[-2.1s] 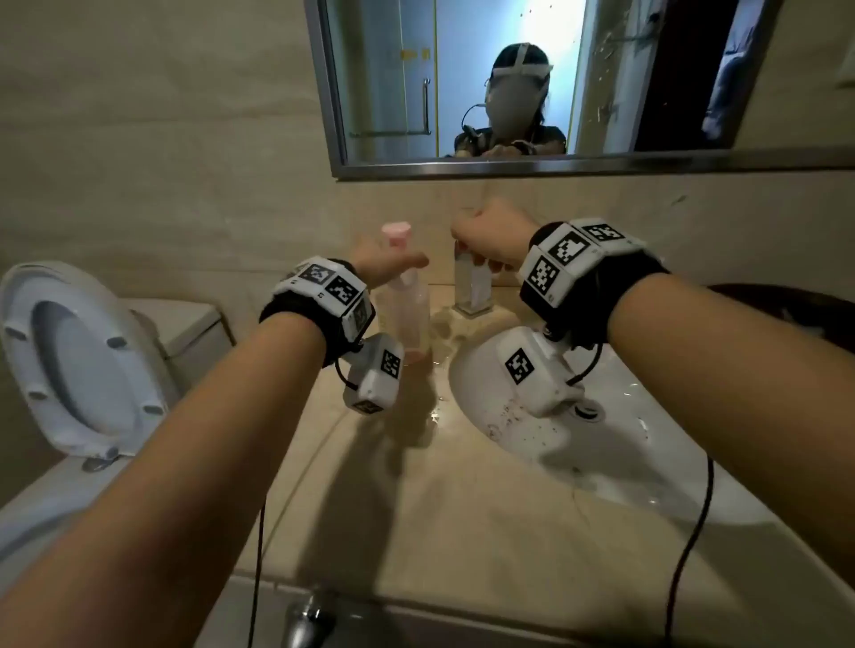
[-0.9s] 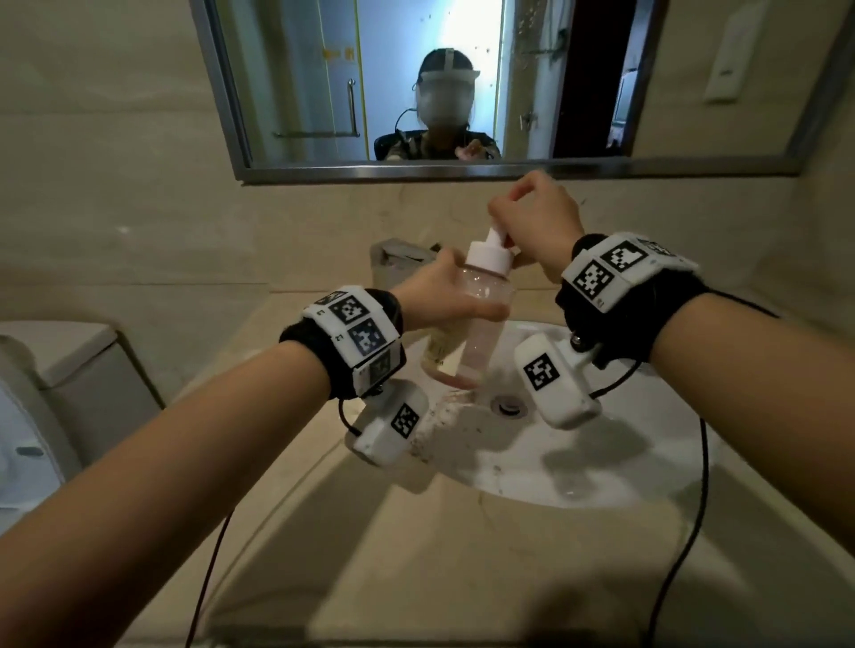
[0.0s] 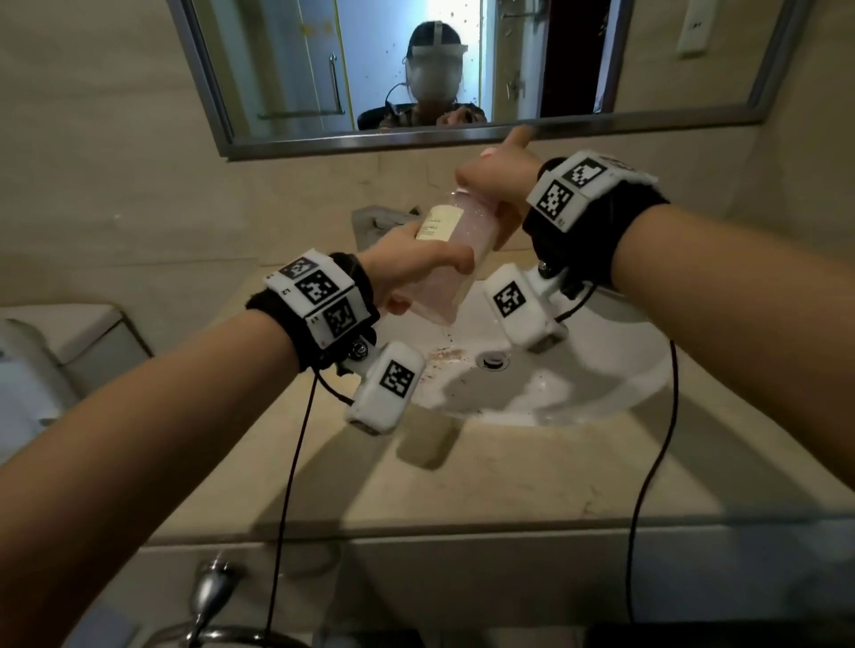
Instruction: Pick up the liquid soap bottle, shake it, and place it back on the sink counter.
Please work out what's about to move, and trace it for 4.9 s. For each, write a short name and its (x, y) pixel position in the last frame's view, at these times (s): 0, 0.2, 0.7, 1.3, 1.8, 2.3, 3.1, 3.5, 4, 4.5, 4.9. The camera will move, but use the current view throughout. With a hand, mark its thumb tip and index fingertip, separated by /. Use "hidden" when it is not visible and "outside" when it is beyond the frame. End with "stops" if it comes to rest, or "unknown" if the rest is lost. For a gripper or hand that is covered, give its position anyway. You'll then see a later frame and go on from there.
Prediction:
pink pump soap bottle: (454, 247) (444, 254) (511, 243) (564, 236) (489, 252) (403, 268) (488, 239) (492, 249) (503, 236) (411, 228) (317, 251)
left hand: (469, 265)/(454, 244) (462, 269)/(447, 252) (538, 246)/(510, 254) (581, 243)/(562, 236) (513, 253)/(487, 268) (421, 272)/(400, 276) (515, 234)/(482, 241) (517, 247)/(487, 251) (524, 238)/(498, 238) (429, 237)/(408, 234) (337, 280)/(319, 250)
right hand: (464, 178)/(517, 144) (459, 191)/(503, 159) (512, 187)/(536, 179) (575, 181)/(578, 189) (491, 208)/(529, 196) (403, 224)/(442, 211) (495, 203)/(523, 199) (512, 206)/(527, 200) (514, 198)/(559, 182) (426, 196)/(424, 197) (327, 227)/(325, 225)

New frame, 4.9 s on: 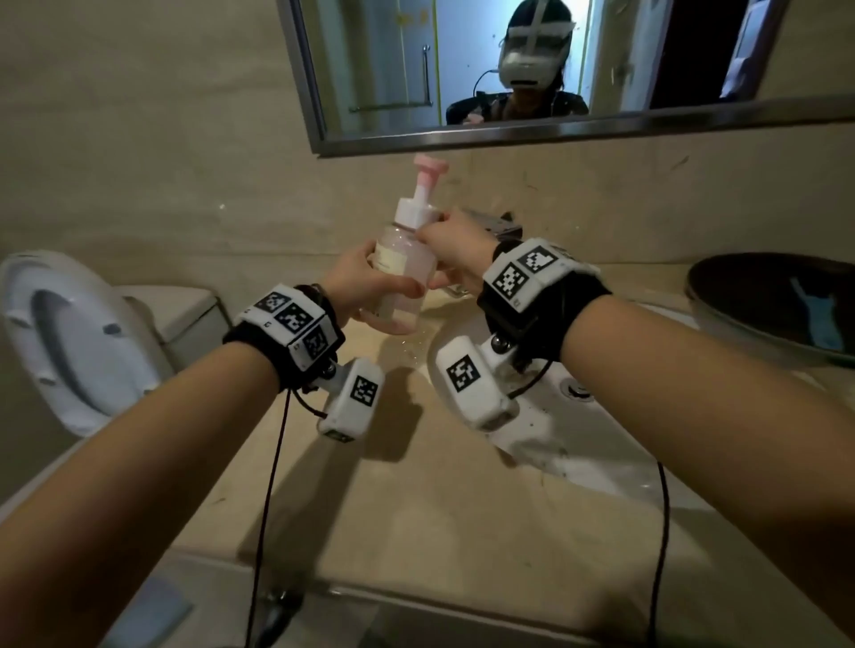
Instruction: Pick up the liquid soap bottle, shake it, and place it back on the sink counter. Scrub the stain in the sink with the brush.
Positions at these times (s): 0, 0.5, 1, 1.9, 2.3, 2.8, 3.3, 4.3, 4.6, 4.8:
pink pump soap bottle: (402, 261) (400, 283) stops
blue scrub brush: (819, 315) (819, 315) (819, 315) (828, 292) (832, 283) (772, 273) (626, 297) (552, 399) (553, 391) (550, 385)
left hand: (420, 294)/(404, 259) (415, 307)/(389, 264) (408, 294)/(388, 283) (557, 325)/(539, 314) (648, 342)/(635, 348) (656, 328)/(650, 337) (469, 360)/(446, 354) (450, 362)/(436, 361) (456, 368)/(432, 360) (461, 370)/(432, 355)
right hand: (415, 235)/(412, 231) (413, 271)/(407, 251) (464, 272)/(452, 271) (793, 290)/(803, 302) (809, 318)/(847, 312) (768, 295)/(752, 302) (625, 306)/(630, 312) (595, 390)/(570, 382) (585, 400)/(565, 387) (573, 394)/(556, 384)

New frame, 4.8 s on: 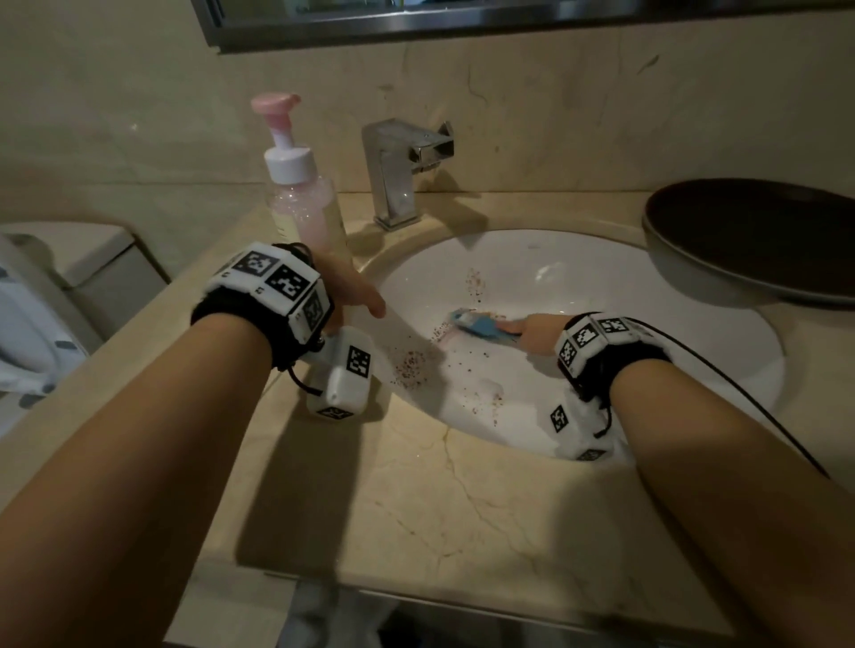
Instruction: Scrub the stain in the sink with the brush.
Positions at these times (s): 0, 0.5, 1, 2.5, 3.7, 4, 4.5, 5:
blue scrub brush: (490, 329) (503, 324) (505, 330) (466, 345) (461, 352) (457, 352) (455, 350) (455, 369)
left hand: (379, 313)/(353, 297) (371, 306)/(350, 299) (358, 322)/(355, 311) (345, 349)/(364, 309) (342, 352)/(358, 320) (342, 365)/(357, 362) (334, 361)/(338, 340) (337, 358)/(340, 343)
right hand: (513, 337)/(498, 327) (519, 336)/(516, 332) (533, 342)/(512, 325) (497, 355)/(464, 340) (510, 356)/(460, 347) (504, 352)/(455, 343) (500, 352)/(454, 341) (512, 362)/(461, 366)

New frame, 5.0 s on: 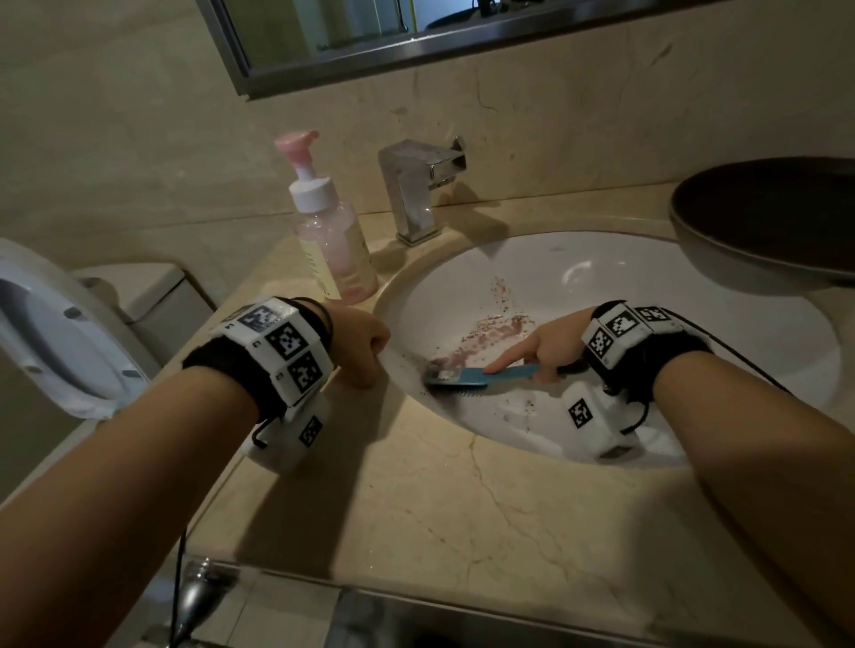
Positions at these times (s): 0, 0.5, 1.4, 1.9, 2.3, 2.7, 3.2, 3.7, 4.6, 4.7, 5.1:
blue scrub brush: (481, 377) (473, 361) (486, 367) (503, 348) (528, 336) (502, 340) (497, 336) (485, 350) (526, 301) (520, 288) (478, 333)
right hand: (541, 367)/(489, 373) (528, 362)/(477, 358) (541, 367)/(493, 369) (530, 355)/(509, 350) (544, 355)/(529, 345) (524, 353)/(520, 350) (512, 345)/(517, 352) (543, 356)/(496, 344) (555, 289)/(532, 285) (554, 283)/(525, 274) (508, 330)/(486, 322)

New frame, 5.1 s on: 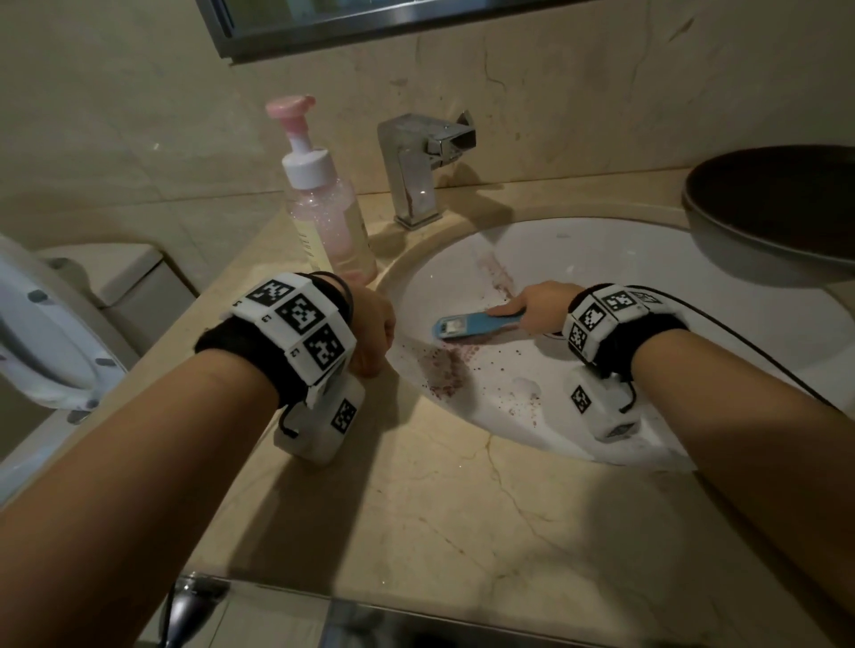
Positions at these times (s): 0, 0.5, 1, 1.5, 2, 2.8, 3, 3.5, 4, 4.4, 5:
blue scrub brush: (481, 323) (482, 328) (478, 317) (463, 360) (465, 336) (456, 364) (455, 366) (445, 351) (468, 361) (491, 366) (496, 329)
right hand: (513, 320)/(489, 311) (512, 330)/(497, 324) (512, 316)/(484, 305) (515, 353)/(468, 345) (510, 334)/(480, 325) (483, 339)/(478, 350) (486, 339)/(477, 352) (485, 329)/(476, 329) (513, 341)/(495, 346) (537, 353)/(524, 353) (521, 327)/(514, 321)

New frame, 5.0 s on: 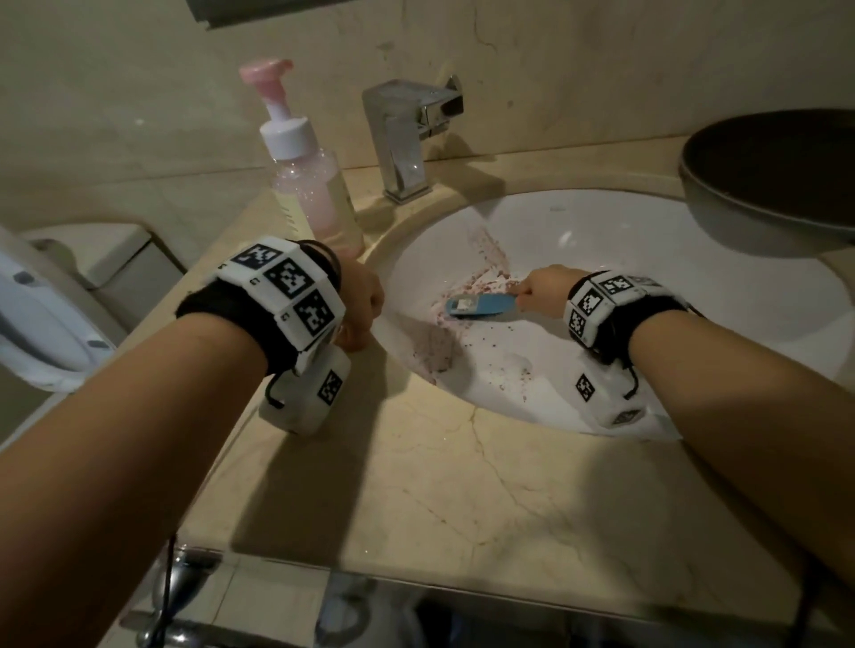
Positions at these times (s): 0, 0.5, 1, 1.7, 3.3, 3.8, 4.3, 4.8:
blue scrub brush: (488, 305) (473, 317) (471, 347) (503, 358) hidden hidden (534, 374) (519, 372)
right hand: (512, 302)/(506, 297) (500, 314)/(503, 315) (507, 330)/(502, 341) (537, 347)/(521, 350) unknown

